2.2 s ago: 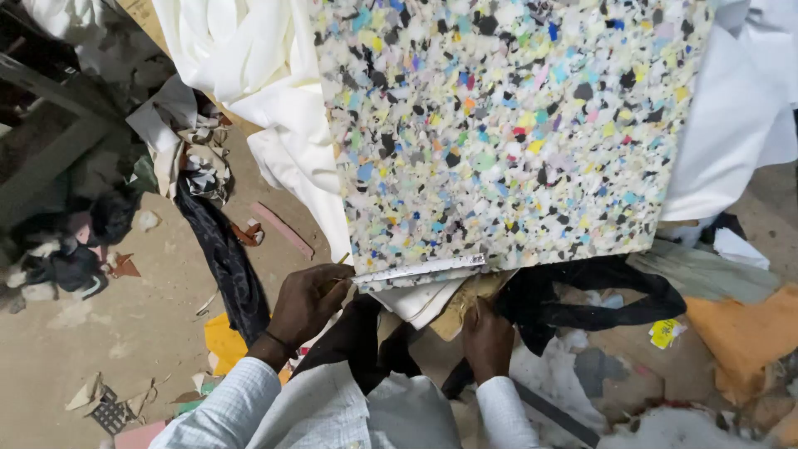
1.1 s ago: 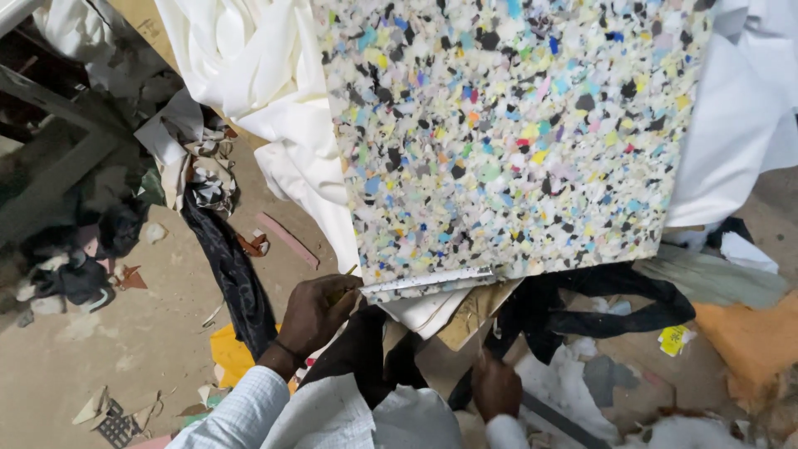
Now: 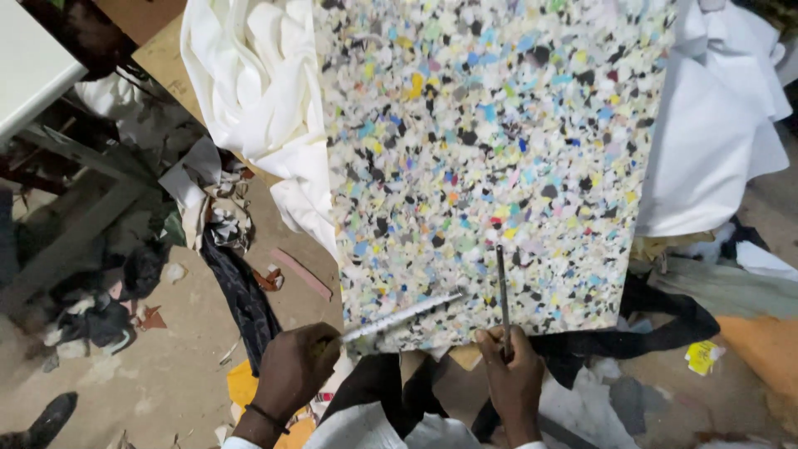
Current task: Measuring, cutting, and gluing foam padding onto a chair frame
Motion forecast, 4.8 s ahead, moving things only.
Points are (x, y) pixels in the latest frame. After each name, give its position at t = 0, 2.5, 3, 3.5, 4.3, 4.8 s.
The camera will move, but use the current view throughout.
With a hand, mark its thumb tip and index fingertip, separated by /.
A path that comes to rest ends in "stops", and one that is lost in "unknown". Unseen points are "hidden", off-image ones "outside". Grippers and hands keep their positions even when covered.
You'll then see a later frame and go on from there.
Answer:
yellow tape measure: (322, 348) outside (467, 144) (456, 196) (456, 144) (452, 24)
thin metal hacksaw blade: (503, 299) hidden (488, 319) (477, 346) (477, 338) (479, 338)
left hand: (338, 340)/(341, 344) outside (466, 289)/(442, 214) (433, 347)/(430, 267) (460, 292)/(448, 207) (463, 239)/(459, 136)

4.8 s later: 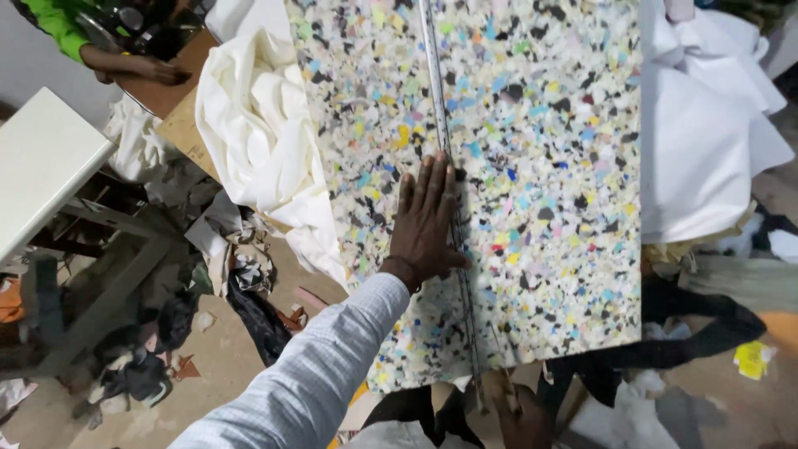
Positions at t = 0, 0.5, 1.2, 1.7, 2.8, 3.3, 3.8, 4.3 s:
yellow tape measure: (434, 69) outside stops
thin metal hacksaw blade: (503, 362) (483, 141) (443, 13) (479, 244) (488, 309) (462, 170) (491, 370) (469, 174)
left hand: (471, 264)/(453, 169) (475, 280)/(459, 176) (478, 280)/(458, 175) (455, 235)/(458, 168) (475, 267)/(456, 174) (470, 268)/(457, 199) (464, 275)/(457, 198) (466, 305)/(462, 224)
right hand: (494, 394)/(499, 386) (487, 157)/(495, 118) (452, 58)/(446, 17) (491, 292)/(484, 251) (503, 355)/(493, 322) (475, 222)/(469, 179) (513, 424)/(494, 392) (482, 230)/(478, 190)

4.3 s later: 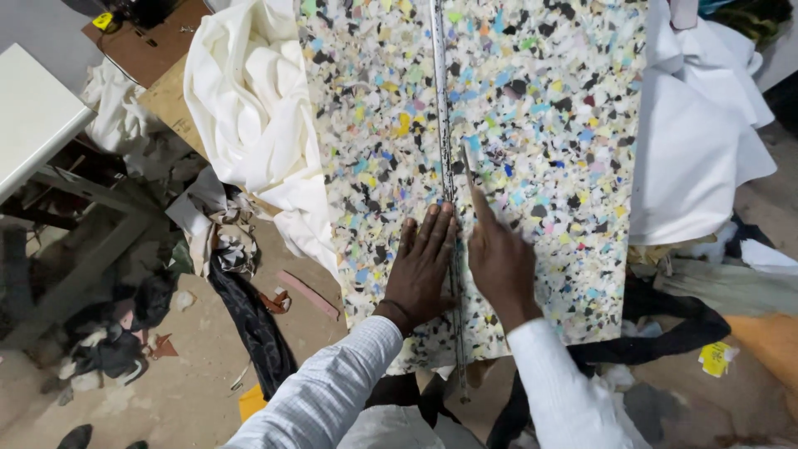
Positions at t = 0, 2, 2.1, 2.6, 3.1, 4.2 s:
yellow tape measure: (439, 62) outside outside (412, 143) (283, 134) (298, 84)
thin metal hacksaw blade: (468, 172) (503, 231) (511, 249) (459, 202) (415, 186) (479, 84)
left hand: (455, 301)/(457, 221) outside outside (419, 161)/(427, 164) (290, 140)/(288, 146) (437, 112)/(399, 63)
right hand: (477, 229)/(476, 189) (473, 255)/(474, 259) (479, 249)/(480, 251) (432, 196)/(429, 200) (426, 204)/(417, 237) (483, 104)/(492, 55)

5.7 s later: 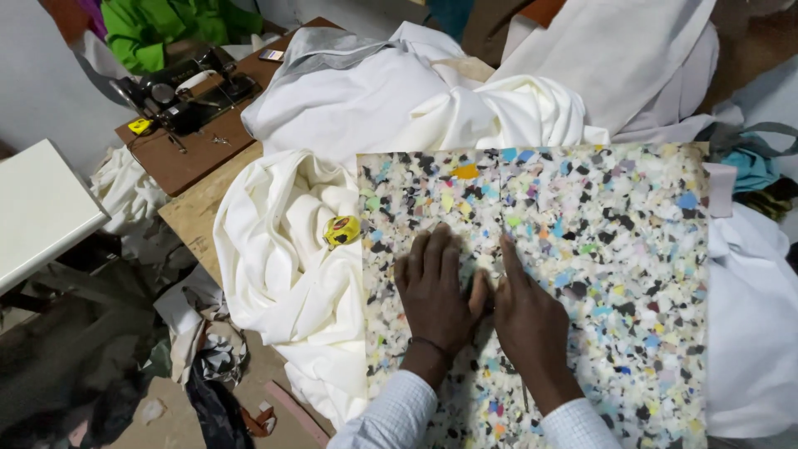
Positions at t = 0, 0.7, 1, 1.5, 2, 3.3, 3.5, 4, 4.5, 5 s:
thin metal hacksaw blade: (503, 224) (505, 238) (505, 244) (508, 273) (509, 312) (507, 293) (517, 380) (529, 367) (518, 368) (515, 398)
left hand: (480, 269)/(457, 243) (505, 183)/(476, 139) (510, 178)/(466, 152) (511, 177)/(466, 151) (515, 174)/(462, 154) unknown
right hand: (503, 283)/(506, 238) (506, 301)/(512, 253) (508, 309)/(514, 267) (513, 338)/(516, 295) (512, 381)/(516, 338) (514, 354)/(514, 318) (520, 446)/(524, 403) (533, 438)/(540, 395) (521, 437)/(529, 398) outside/(526, 430)

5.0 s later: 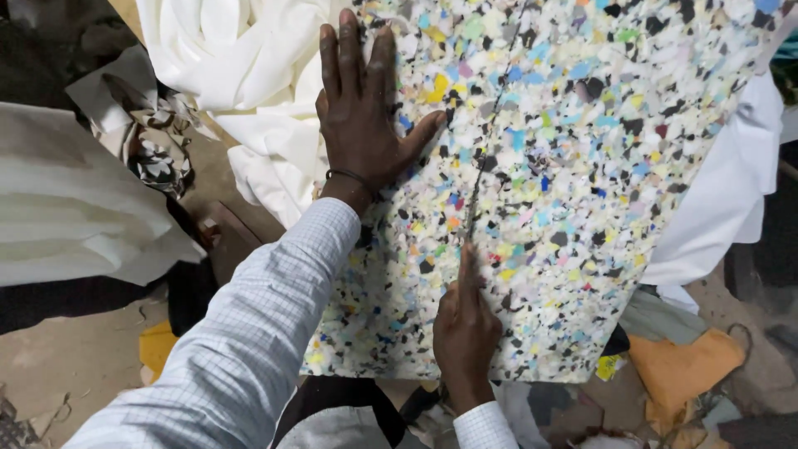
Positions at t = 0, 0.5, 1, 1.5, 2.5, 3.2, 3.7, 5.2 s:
thin metal hacksaw blade: (471, 218) (468, 232) (461, 251) (456, 268) (456, 287) (445, 324) (451, 296) (463, 387)
left hand: (446, 109)/(387, 32) (448, 110)/(388, 31) (446, 110)/(389, 35) (449, 109)/(388, 41) (375, 202)/(335, 178) (373, 204)/(309, 170) (373, 206)/(311, 166) (388, 201)/(324, 169)
right hand: (456, 283)/(474, 247) (452, 291)/(472, 255) (448, 312)/(465, 276) (445, 322)/(462, 289) (440, 337)/(457, 310) (421, 390)/(442, 359) (439, 359)/(450, 330) (452, 376)/(469, 345)

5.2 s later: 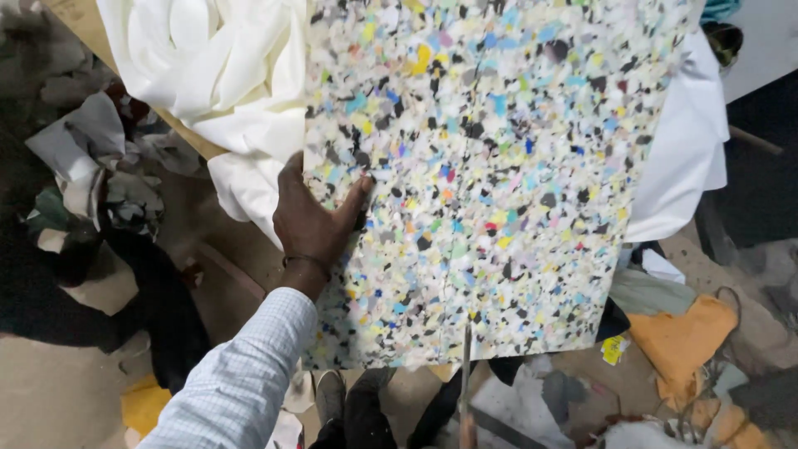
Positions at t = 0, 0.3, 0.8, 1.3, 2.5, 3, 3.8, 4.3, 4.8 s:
multicolored speckled foam slab: (480, 137) (480, 137) (480, 137) (480, 137) (477, 132) (479, 103) (526, 65) (509, 93) (505, 102)
thin metal hacksaw blade: (466, 368) (487, 110) (499, 168) (510, 223) outside outside outside outside outside
left hand: (368, 180)/(300, 158) (365, 185)/(300, 167) (354, 189)/(295, 172) (410, 99)/(336, 28) outside outside outside outside outside
right hand: (454, 360)/(467, 324) (470, 195)/(479, 150) unknown

